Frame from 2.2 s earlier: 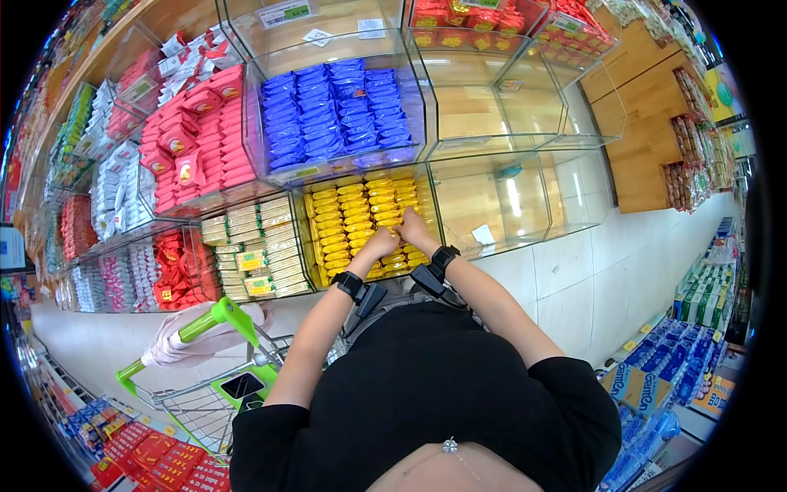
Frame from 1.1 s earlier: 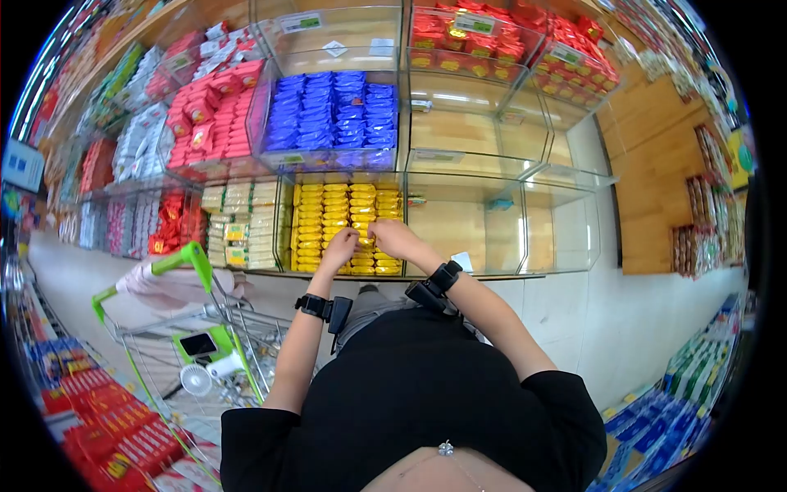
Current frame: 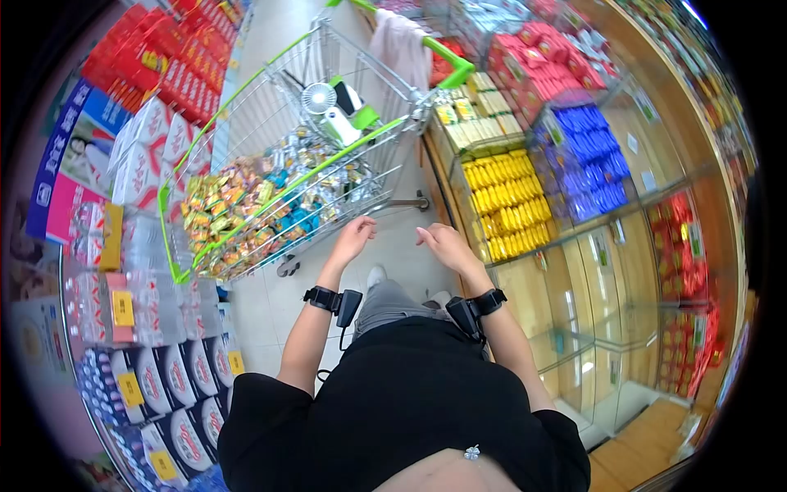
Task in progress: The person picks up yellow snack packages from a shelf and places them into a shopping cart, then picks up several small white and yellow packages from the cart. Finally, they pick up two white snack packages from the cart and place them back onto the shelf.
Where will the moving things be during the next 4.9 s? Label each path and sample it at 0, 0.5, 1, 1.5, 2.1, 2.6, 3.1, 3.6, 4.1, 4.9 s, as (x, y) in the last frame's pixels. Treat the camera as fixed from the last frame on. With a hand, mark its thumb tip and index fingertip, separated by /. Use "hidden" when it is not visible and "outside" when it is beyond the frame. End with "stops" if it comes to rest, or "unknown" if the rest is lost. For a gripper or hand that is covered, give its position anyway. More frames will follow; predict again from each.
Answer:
green-trimmed wire shopping cart: (301, 166) (301, 166) (298, 156) (296, 164) (302, 169) (304, 169) (300, 171) (308, 181) (312, 178) (307, 168)
left hand: (368, 223)/(373, 220) (269, 215)/(270, 210) (235, 212)/(234, 208) (249, 215)/(253, 220) (250, 231)/(253, 230) (246, 237)/(252, 235) (251, 239)/(257, 237) (256, 236)/(260, 232) (257, 229)/(258, 228) (279, 188)/(279, 185)
right hand: (418, 230)/(422, 240) (347, 204)/(348, 196) (312, 171)/(312, 161) (301, 177)/(308, 177) (297, 195)/(307, 197) (295, 202)/(307, 204) (303, 199)/(314, 201) (314, 191)/(325, 196) (315, 194)/(328, 199) (302, 174)/(307, 177)

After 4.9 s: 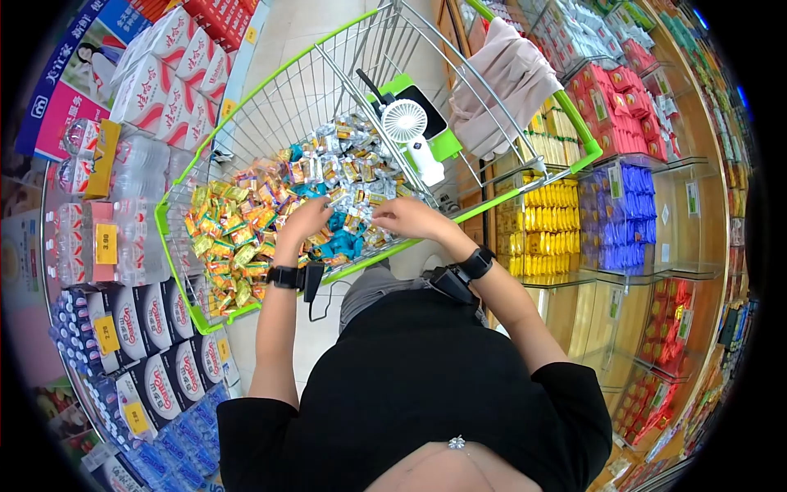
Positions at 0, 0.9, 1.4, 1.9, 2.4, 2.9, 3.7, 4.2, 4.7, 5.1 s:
white and yellow snack package: hidden hidden hidden hidden hidden hidden (293, 185) (373, 189) (403, 204) (408, 197)
left hand: (330, 207)/(328, 197) (331, 196)/(330, 188) (343, 192)/(341, 192) (335, 198)/(332, 203) (337, 207)/(334, 206) (342, 195)/(336, 198) (313, 186)/(324, 174) (380, 223)/(392, 198) (370, 210)/(371, 196) (380, 215)/(374, 219)
right hand: (376, 220)/(377, 217) (440, 142)/(438, 127) (467, 166)/(456, 157) (419, 230)/(408, 226) (404, 237)/(394, 230) (401, 235)/(391, 228) (383, 218)/(371, 205) (383, 224)/(377, 188) (403, 230)/(391, 176) (429, 216)/(425, 165)

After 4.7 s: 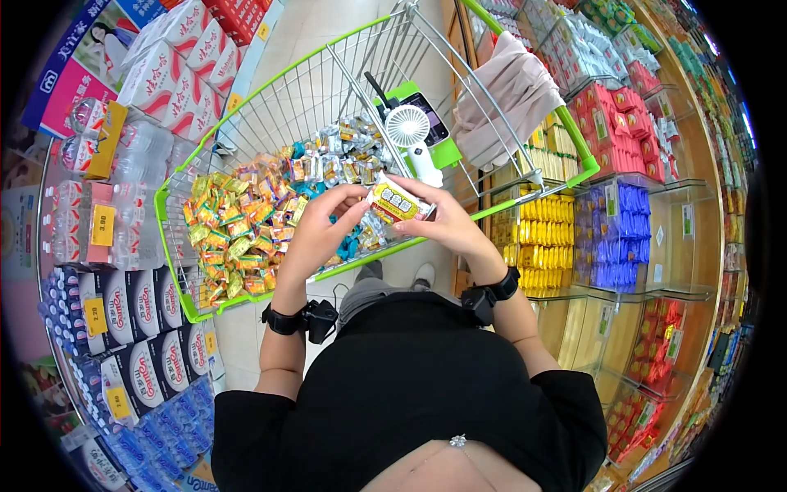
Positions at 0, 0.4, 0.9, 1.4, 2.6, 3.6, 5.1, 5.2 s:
white and yellow snack package: (398, 203) (404, 194) (415, 193) (431, 207) (433, 170) (457, 183) (470, 187) (461, 183)
left hand: (366, 206)/(368, 193) (375, 210)/(369, 214) (368, 211)/(368, 212) (417, 252)/(425, 240) (345, 148)/(354, 149) (363, 181)/(359, 167) (317, 138)/(316, 127) (311, 135)/(307, 121)
right hand: (396, 227)/(389, 175) (423, 213)/(423, 164) (466, 201)/(450, 147) (456, 165)/(438, 152) (446, 179)/(454, 142) (468, 194)/(482, 164) (483, 195)/(493, 165) (473, 192)/(483, 159)

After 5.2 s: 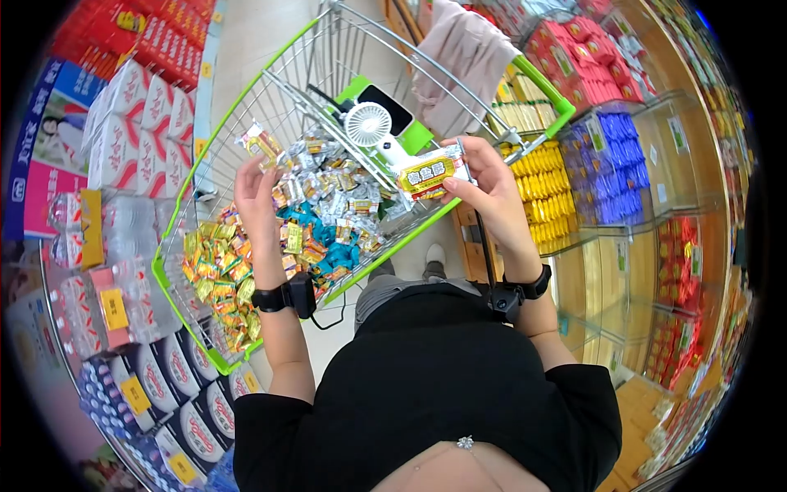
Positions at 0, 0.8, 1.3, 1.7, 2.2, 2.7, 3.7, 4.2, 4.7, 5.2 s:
white and yellow snack package: (432, 173) (405, 180) (400, 177) (365, 188) (318, 181) (361, 180) (599, 261) (637, 307) (657, 323) (701, 291)
white and yellow snack package: (262, 145) (357, 216) (341, 220) (338, 235) (313, 202) (350, 200) (588, 268) (630, 314) (653, 328) (698, 295)
left hand: (272, 167)/(264, 154) (349, 256)/(347, 222) (342, 247)/(333, 224) (331, 233)/(302, 202) (295, 207)/(283, 178) (335, 194)/(329, 170) (567, 255)/(563, 244) (613, 305)/(626, 277) (639, 314)/(653, 301) (693, 282)/(700, 275)
right hand: (447, 180)/(447, 141) (416, 189)/(409, 143) (415, 183)/(409, 145) (399, 188)/(388, 156) (361, 194)/(348, 165) (388, 205)/(389, 175) (581, 287)/(600, 259) (622, 323)/(637, 309) (642, 333)/(654, 326) (690, 300)/(698, 300)

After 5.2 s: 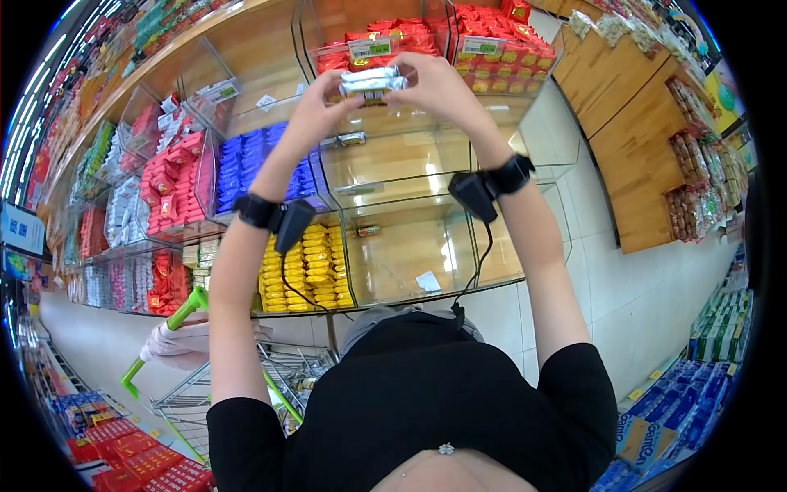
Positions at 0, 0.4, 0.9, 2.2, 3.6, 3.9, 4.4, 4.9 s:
white and yellow snack package: (370, 75) (358, 101) (369, 136) (352, 142) stops
white and yellow snack package: (373, 87) (360, 112) (371, 144) (355, 149) stops
left hand: (359, 97)/(354, 74) (349, 108)/(349, 99) (359, 142)/(358, 140) (364, 160)/(362, 159) (381, 148)/(374, 149) (411, 152)/(406, 155) outside/(608, 468) outside/(638, 469)
right hand: (388, 97)/(394, 70) (380, 113)/(381, 101) (382, 140)/(378, 129) (366, 141)/(367, 137) (378, 132)/(381, 133) (375, 113)/(375, 112) (387, 148)/(377, 145) (416, 162)/(407, 158)

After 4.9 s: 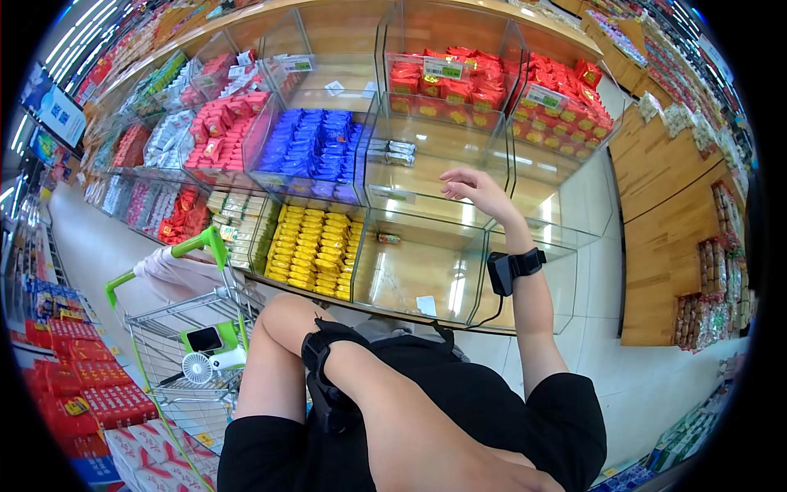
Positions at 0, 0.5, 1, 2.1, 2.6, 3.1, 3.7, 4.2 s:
right hand: (450, 182)/(443, 177) (428, 197)/(419, 192) (338, 220)/(331, 214) (192, 402)/(186, 396) (189, 445)/(184, 443) (202, 463)/(197, 463) (204, 462)/(199, 462) (209, 459)/(204, 459)

